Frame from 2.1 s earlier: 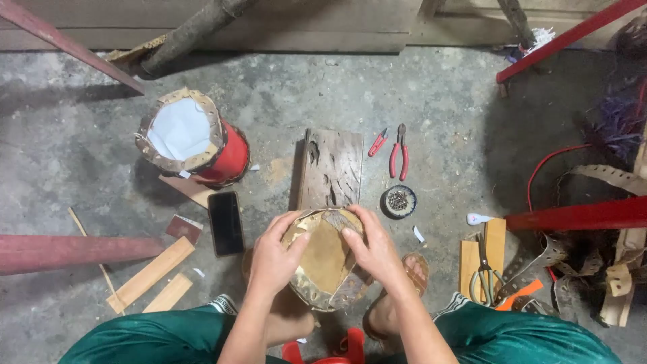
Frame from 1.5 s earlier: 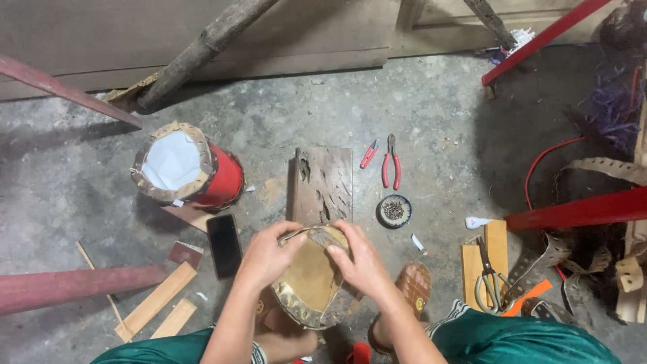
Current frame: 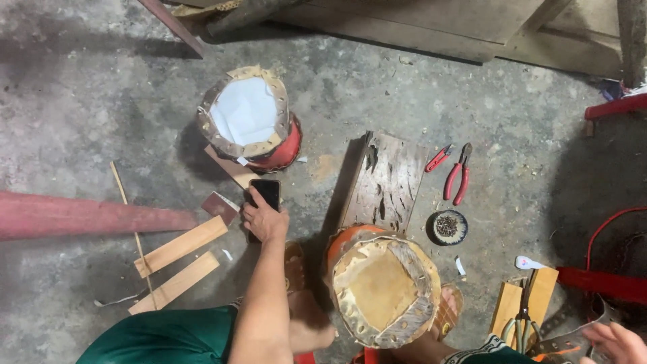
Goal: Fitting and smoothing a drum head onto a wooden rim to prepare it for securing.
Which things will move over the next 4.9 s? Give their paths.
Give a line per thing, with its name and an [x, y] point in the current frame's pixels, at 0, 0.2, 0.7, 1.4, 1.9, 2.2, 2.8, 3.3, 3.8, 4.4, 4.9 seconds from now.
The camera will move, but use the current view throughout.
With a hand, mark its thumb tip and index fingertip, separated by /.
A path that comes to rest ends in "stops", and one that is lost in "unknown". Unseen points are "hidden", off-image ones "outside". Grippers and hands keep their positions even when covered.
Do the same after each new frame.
left hand: [283, 209]/[249, 188] [282, 210]/[248, 188] [310, 248]/[290, 230] [316, 298]/[283, 270] [332, 315]/[323, 299] [334, 319]/[329, 299] [312, 277]/[318, 269] [361, 282]/[338, 241] [342, 282]/[331, 243] [339, 282]/[331, 245] [347, 303]/[328, 261]
right hand: outside/[601, 322] [563, 362]/[587, 318] [493, 342]/[493, 300] outside/[475, 321] outside/[460, 327] outside/[487, 342] [456, 325]/[467, 283] [423, 301]/[433, 262] stops

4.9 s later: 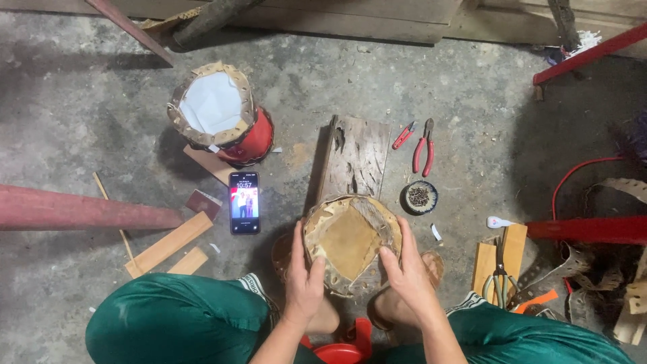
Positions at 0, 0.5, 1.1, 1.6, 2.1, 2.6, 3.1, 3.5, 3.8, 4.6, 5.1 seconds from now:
drum with tan hide head: [351, 244] [350, 243] [356, 236] [354, 236] [353, 236] [351, 235] [351, 235] [353, 237] [352, 237] [357, 240] [348, 212]
left hand: [320, 257]/[300, 224] [327, 275]/[310, 241] [337, 266]/[310, 227] [330, 276]/[325, 288] [340, 279]/[339, 297] [357, 278]/[362, 291] [298, 230]/[287, 210] [321, 214]/[314, 195] [322, 216]/[316, 195] [311, 196]/[326, 185] [326, 142]/[332, 133]
right hand: [383, 246]/[400, 217] [384, 248]/[397, 219] [382, 252]/[404, 223] [381, 252]/[402, 221] [381, 252]/[404, 223] [387, 252]/[400, 222] [395, 223]/[398, 197] [381, 223]/[387, 198] [375, 219]/[382, 195] [383, 226]/[395, 204] [393, 229]/[400, 205]

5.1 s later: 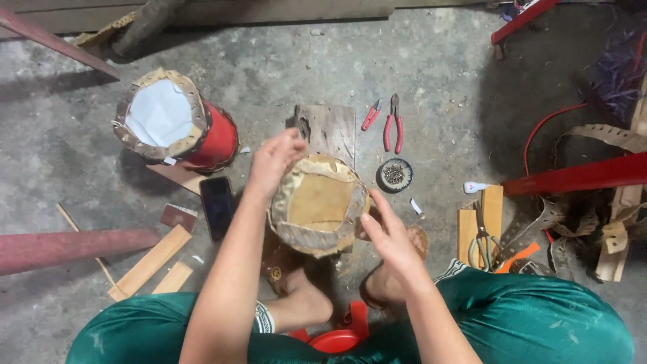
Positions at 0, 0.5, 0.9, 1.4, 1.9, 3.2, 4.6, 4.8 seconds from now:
drum with tan hide head: [318, 204] [320, 205] [339, 227] stops
left hand: [286, 137]/[292, 126] [262, 203]/[278, 185] [283, 207]/[307, 190] [298, 214]/[305, 193] [314, 233]/[278, 196] [364, 268]/[364, 246] [369, 266]/[361, 240] [374, 263]/[366, 242]
right hand: [365, 215]/[371, 189] [373, 192]/[358, 175] [388, 267]/[385, 216] [365, 237]/[387, 204] [358, 246]/[387, 205] [392, 230]/[381, 209] [366, 246]/[379, 208] [370, 240]/[382, 206]

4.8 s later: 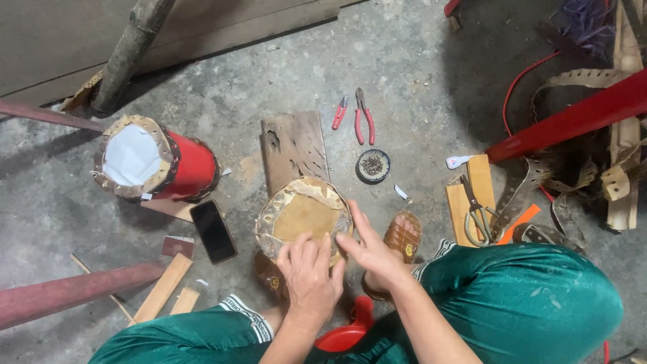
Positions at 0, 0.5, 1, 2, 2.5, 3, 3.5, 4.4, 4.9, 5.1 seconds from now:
left hand: [342, 254]/[329, 236] [342, 257]/[332, 235] [251, 243]/[257, 250] [310, 301]/[315, 296] [314, 315]/[309, 291] [296, 320]/[299, 309] [319, 311]/[316, 327] [308, 311]/[309, 301] [289, 310]/[288, 317] [243, 300]/[245, 330]
right hand: [336, 233]/[349, 198] [334, 230]/[350, 196] [330, 227]/[351, 196] [312, 294]/[321, 294] [312, 292]/[314, 295] [307, 311]/[311, 317] [315, 309]/[324, 322] [311, 296]/[315, 309] [338, 279]/[329, 288] [383, 238]/[371, 241]

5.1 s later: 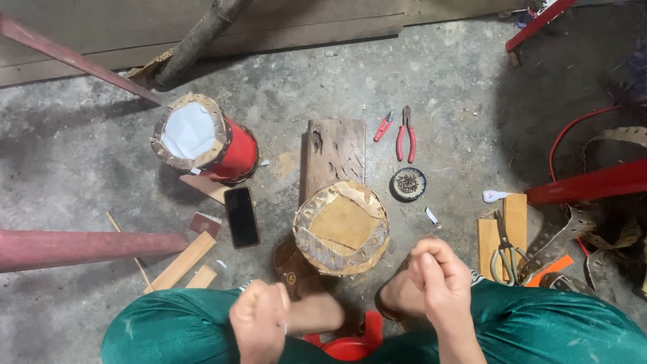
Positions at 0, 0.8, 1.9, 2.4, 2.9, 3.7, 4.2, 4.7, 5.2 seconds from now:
left hand: [276, 286]/[273, 316] [302, 240]/[292, 212] [305, 290]/[284, 244] [162, 233]/[150, 172] unknown
right hand: [421, 254]/[408, 255] [393, 229]/[390, 209] [403, 221]/[405, 199] [405, 217]/[408, 196] [403, 211]/[404, 192] [388, 228]/[373, 212] [368, 215]/[366, 196] [363, 201]/[367, 183] [382, 204]/[375, 189]

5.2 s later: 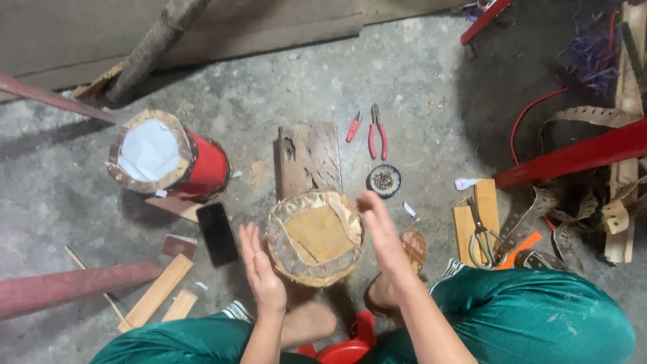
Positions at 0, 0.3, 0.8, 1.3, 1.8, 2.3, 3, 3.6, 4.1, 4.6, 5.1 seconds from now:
left hand: [259, 253]/[243, 228] [270, 255]/[261, 229] [261, 258]/[250, 232] [272, 237]/[263, 211] [295, 202]/[293, 188] [292, 204]/[281, 187] [334, 274]/[333, 264] [343, 269]/[344, 274] [345, 267]/[342, 267] [265, 263]/[255, 238] [270, 255]/[259, 229]
right hand: [361, 212]/[353, 197] [365, 226]/[359, 205] [384, 219]/[372, 196] [356, 232]/[355, 205] [350, 234]/[347, 208] [357, 238]/[360, 212] [345, 261]/[356, 221] [353, 259]/[358, 224] [362, 251]/[357, 226] [356, 242]/[352, 218] [357, 235]/[354, 224]

